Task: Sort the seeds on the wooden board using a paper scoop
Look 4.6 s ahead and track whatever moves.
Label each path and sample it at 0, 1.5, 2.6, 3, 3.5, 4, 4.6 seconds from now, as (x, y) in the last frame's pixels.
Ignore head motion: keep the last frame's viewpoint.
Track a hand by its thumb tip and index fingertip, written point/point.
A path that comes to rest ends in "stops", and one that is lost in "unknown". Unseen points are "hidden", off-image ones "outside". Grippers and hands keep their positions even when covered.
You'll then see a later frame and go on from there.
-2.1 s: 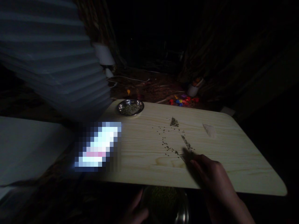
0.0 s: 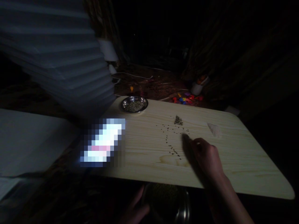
clear triangular scraper: (191, 144) hidden (163, 141) (166, 152) (182, 148) (188, 159) (188, 157)
left hand: (143, 206)/(144, 187) (148, 194)/(151, 185) (146, 198)/(147, 184) (144, 203)/(146, 184) (143, 202)/(144, 183) stops
right hand: (192, 143)/(191, 144) (169, 122)/(170, 124) (164, 139)/(165, 143) (167, 150)/(168, 154) (191, 150)/(189, 154) (192, 158)/(188, 160) (191, 153)/(187, 152)

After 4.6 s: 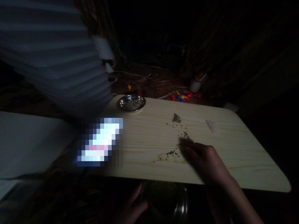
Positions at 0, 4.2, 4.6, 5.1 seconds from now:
clear triangular scraper: (186, 154) (189, 165) (189, 165) (186, 167)
right hand: (189, 150)/(185, 149) (195, 163)/(190, 159) (194, 163)/(188, 156) (193, 166)/(187, 164)

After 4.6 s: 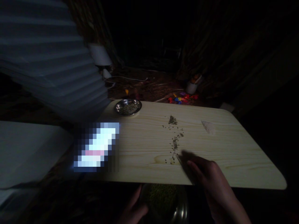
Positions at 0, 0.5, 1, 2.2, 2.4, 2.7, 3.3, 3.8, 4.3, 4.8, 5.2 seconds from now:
clear triangular scraper: (185, 167) (182, 168) (183, 168) (178, 169) (171, 166) (160, 177) (170, 172) (160, 174) (183, 168) (186, 164) (181, 169)
large steel bowl of green seeds: (164, 203) (165, 202) (165, 202) (163, 202) (162, 203) (161, 203) (157, 204) (148, 205) (156, 204) (161, 203) (162, 203)
right hand: (189, 164)/(184, 157) (189, 167)/(183, 166) (189, 166)/(184, 163) (182, 163)/(176, 159) (173, 160)/(169, 159) (169, 176)/(168, 182) (175, 167)/(174, 172) (164, 174)/(162, 178) (190, 169)/(188, 173) (190, 160)/(185, 155) (186, 166)/(181, 161)

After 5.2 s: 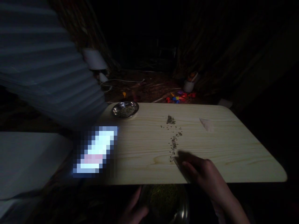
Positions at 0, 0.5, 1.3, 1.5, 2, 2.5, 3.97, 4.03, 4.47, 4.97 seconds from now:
clear triangular scraper: (181, 168) (179, 165) (176, 170) (174, 169) (174, 170) (174, 170) (167, 174) (174, 171) (182, 163) (170, 162)
large steel bowl of green seeds: (164, 203) (164, 203) (165, 203) (165, 203) (165, 203) (165, 203) (154, 206) (156, 205) (162, 204) (161, 204)
left hand: (141, 205)/(139, 185) (140, 205)/(138, 186) (140, 205)/(139, 186) (141, 205)/(141, 185) (141, 207)/(139, 186) (141, 206)/(139, 186) (130, 203)/(131, 184) (132, 204)/(133, 184) (138, 206)/(136, 185) (138, 205)/(138, 184)
right hand: (186, 165)/(181, 160) (183, 161)/(178, 156) (181, 167)/(177, 168) (180, 166)/(176, 167) (179, 167)/(175, 167) (179, 169)/(175, 167) (175, 175)/(173, 180) (180, 170)/(178, 174) (184, 158)/(181, 156) (174, 156)/(171, 157)

